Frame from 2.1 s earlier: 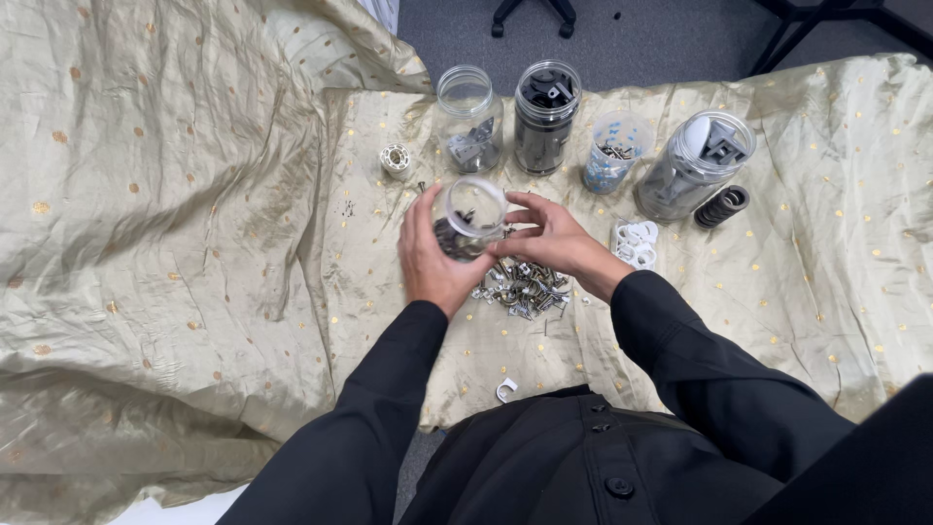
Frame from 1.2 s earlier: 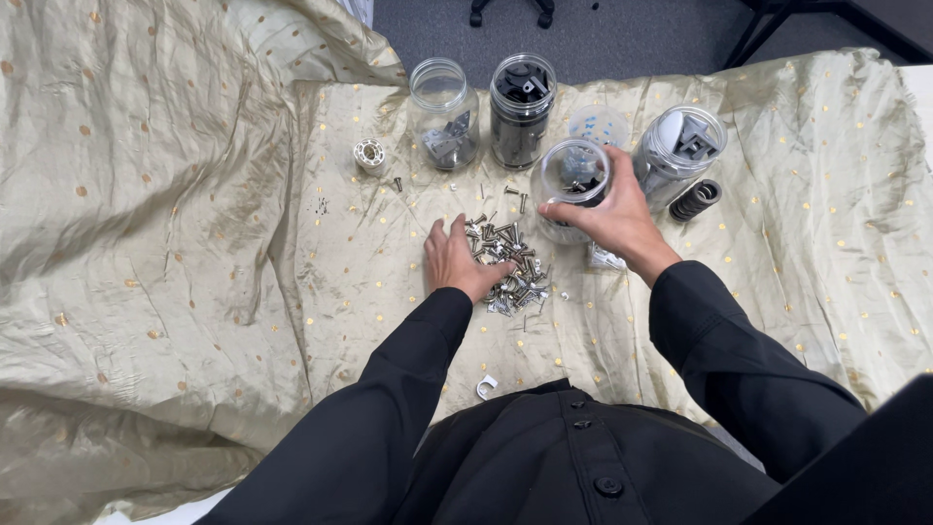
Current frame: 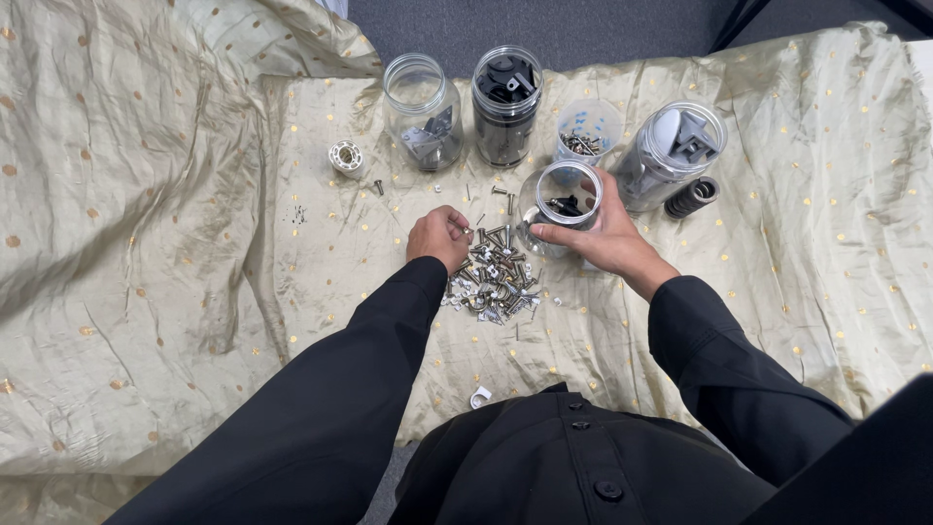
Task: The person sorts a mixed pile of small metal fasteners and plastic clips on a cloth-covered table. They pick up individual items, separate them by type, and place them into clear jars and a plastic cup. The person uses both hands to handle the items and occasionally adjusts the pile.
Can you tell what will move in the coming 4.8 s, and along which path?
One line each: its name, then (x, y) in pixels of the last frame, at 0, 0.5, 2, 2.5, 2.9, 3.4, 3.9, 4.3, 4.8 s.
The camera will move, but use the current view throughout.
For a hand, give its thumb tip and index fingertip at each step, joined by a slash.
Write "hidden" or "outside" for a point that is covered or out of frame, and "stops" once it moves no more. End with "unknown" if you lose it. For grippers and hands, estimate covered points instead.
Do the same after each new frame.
clear round jar with dark clips: (561, 207) (563, 207) (555, 208) (553, 212) (544, 225) (548, 218) stops
left hand: (470, 236)/(463, 230) (493, 213)/(483, 218) (470, 282)/(455, 266) (470, 270)/(458, 267) (472, 296)/(455, 263) (480, 301)/(463, 286) (475, 277)/(476, 267) (521, 186)/(531, 171) (498, 284)/(490, 262)
right hand: (539, 233)/(585, 164) (538, 235)/(586, 169) (531, 242)/(581, 174) (530, 247)/(572, 176) (523, 271)/(560, 188) (525, 257)/(562, 184) stops

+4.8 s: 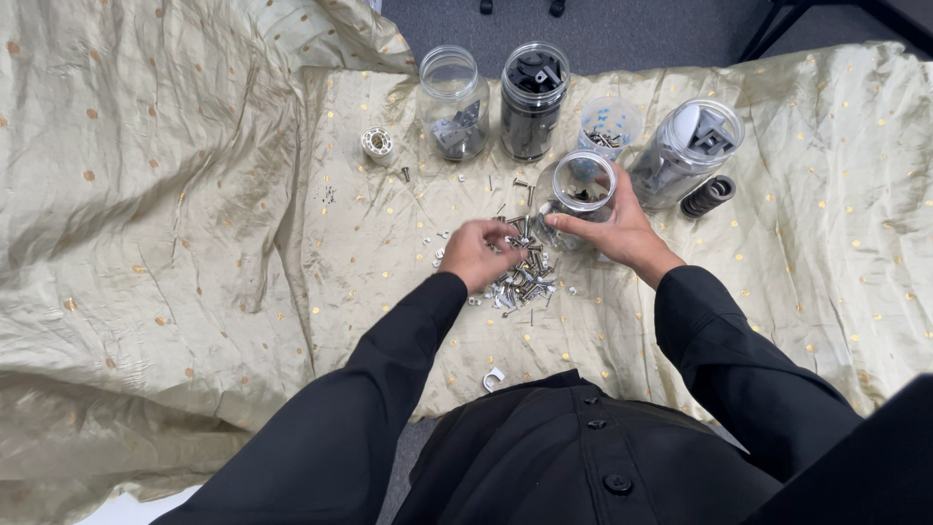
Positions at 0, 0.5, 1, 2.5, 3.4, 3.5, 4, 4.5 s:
clear round jar with dark clips: (576, 193) (577, 195) (578, 193) (397, 208) (394, 217) stops
left hand: (523, 256)/(516, 237) (523, 275)/(513, 264) (500, 234)/(489, 234) (438, 228)/(347, 197) (476, 270)/(462, 263) (484, 263)/(478, 255) (506, 339)/(488, 339) (486, 276)/(496, 274)
right hand: (555, 224)/(593, 161) (553, 225)/(597, 160) (551, 222)/(596, 159) (531, 287)/(551, 215) (557, 317)/(570, 286) (548, 310)/(559, 293) (523, 352)/(526, 350) (528, 295)/(517, 277)

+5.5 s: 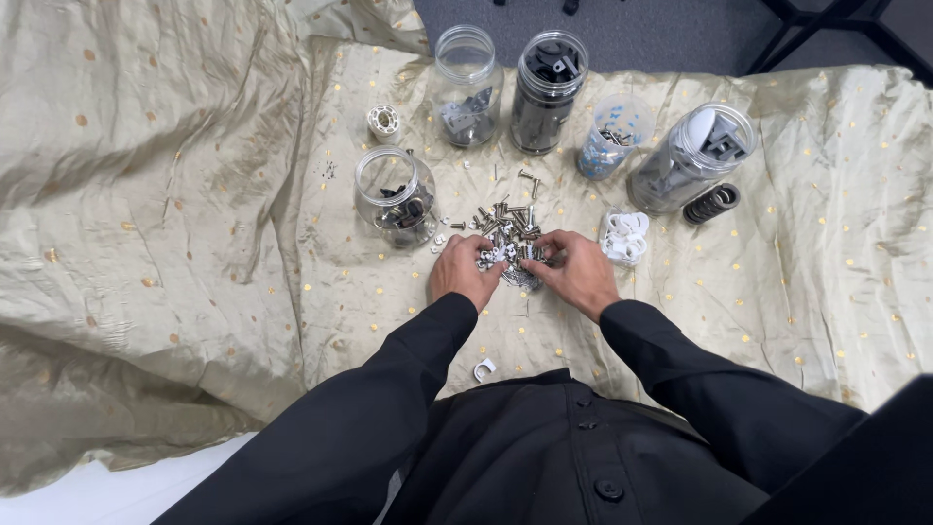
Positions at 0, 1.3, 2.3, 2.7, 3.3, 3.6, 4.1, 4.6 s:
small metal screw: hidden hidden (564, 179) (626, 111) hidden hidden hidden hidden
left hand: (506, 265)/(490, 249) (510, 257)/(506, 238) (509, 261)/(498, 252) (504, 248)/(499, 248) (496, 252)/(476, 210) (502, 249)/(495, 227) (511, 246)/(507, 236) (525, 247)/(513, 237)
right hand: (523, 266)/(541, 247) (522, 260)/(535, 250) (573, 186)/(566, 183) (639, 111)/(626, 113) (539, 261)/(558, 216) (526, 285)/(547, 228) (537, 266)/(543, 246) (548, 254)/(545, 222)

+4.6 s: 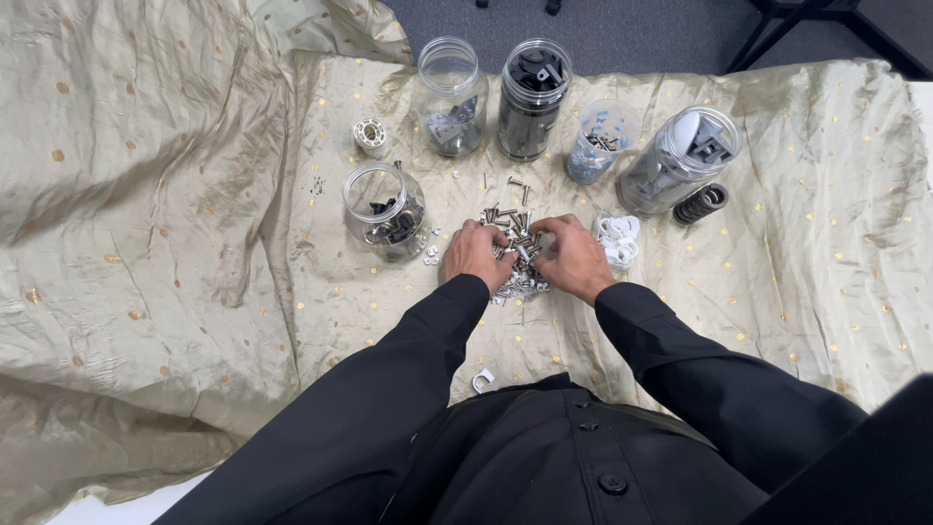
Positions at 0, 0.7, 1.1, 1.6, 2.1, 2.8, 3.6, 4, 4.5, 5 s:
long silver bolt: hidden (537, 246) (543, 231) (608, 132) hidden hidden hidden hidden hidden hidden
small metal screw: hidden hidden hidden hidden hidden (510, 231) (572, 182) (591, 139) hidden hidden
left hand: (515, 256)/(503, 246) (505, 241)/(497, 244) (491, 247)/(492, 242) (475, 250)/(482, 244) (487, 267)/(486, 251) (503, 243)/(503, 229) (484, 249)/(476, 241) (482, 247)/(481, 243) (503, 249)/(496, 229) (509, 223)/(501, 212)
right hand: (538, 263)/(534, 231) (536, 259)/(547, 253) (545, 241)/(549, 232) (611, 136)/(618, 122) (568, 193)/(561, 188) (513, 235)/(514, 245) (574, 186)/(576, 201) (612, 147)/(608, 140) (547, 233)/(543, 224) (539, 213)/(533, 207)

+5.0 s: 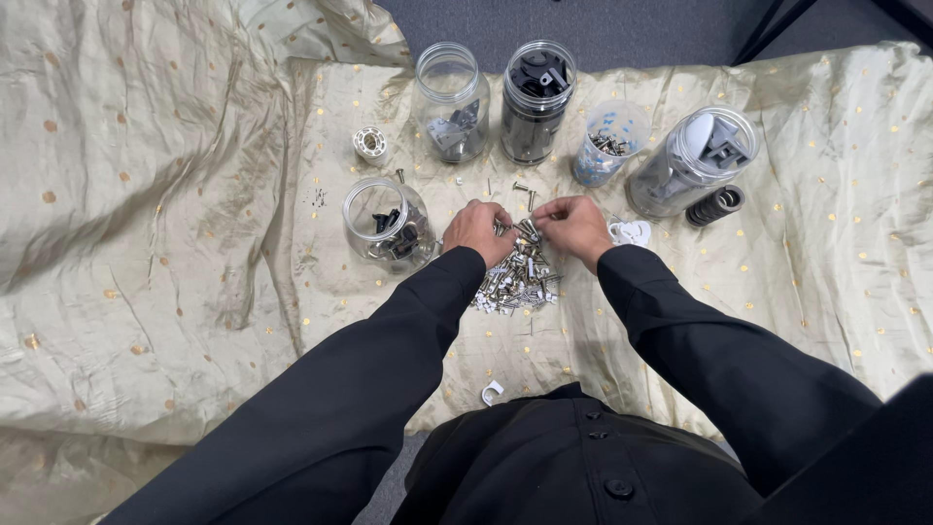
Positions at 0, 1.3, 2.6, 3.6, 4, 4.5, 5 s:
left hand: (513, 239)/(504, 227) (468, 149)/(425, 125) (490, 201)/(496, 179) (520, 225)/(520, 213) (538, 243)/(534, 225) (533, 242)/(526, 232) (538, 243)/(521, 237)
right hand: (543, 226)/(537, 220) (515, 194)/(518, 182) (552, 220)/(552, 206) (536, 220)/(535, 219) (533, 232)/(536, 218) (533, 231)/(536, 241) (531, 230)/(535, 241)

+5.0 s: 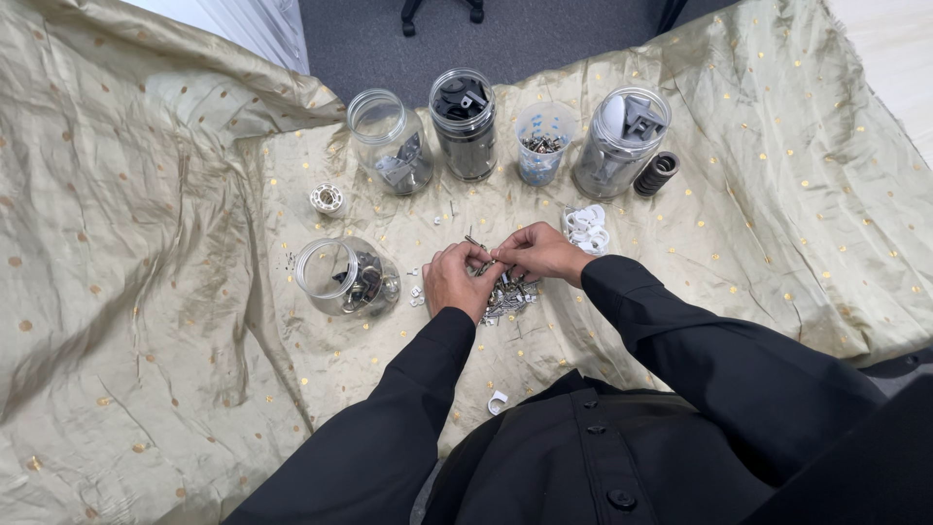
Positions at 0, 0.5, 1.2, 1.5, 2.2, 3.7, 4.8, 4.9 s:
left hand: (503, 266)/(485, 265) (502, 266)/(491, 264) (495, 260)/(489, 260) (497, 263)/(492, 259) (487, 283)/(477, 268) (485, 273)/(475, 275) (475, 284)/(460, 279) (477, 282)/(460, 278)
right hand: (494, 254)/(502, 262) (498, 251)/(497, 256) (498, 252)/(494, 247) (501, 253)/(498, 245) (500, 263)/(503, 262) (506, 263)/(502, 262) (513, 232)/(517, 225) (519, 212)/(525, 209)

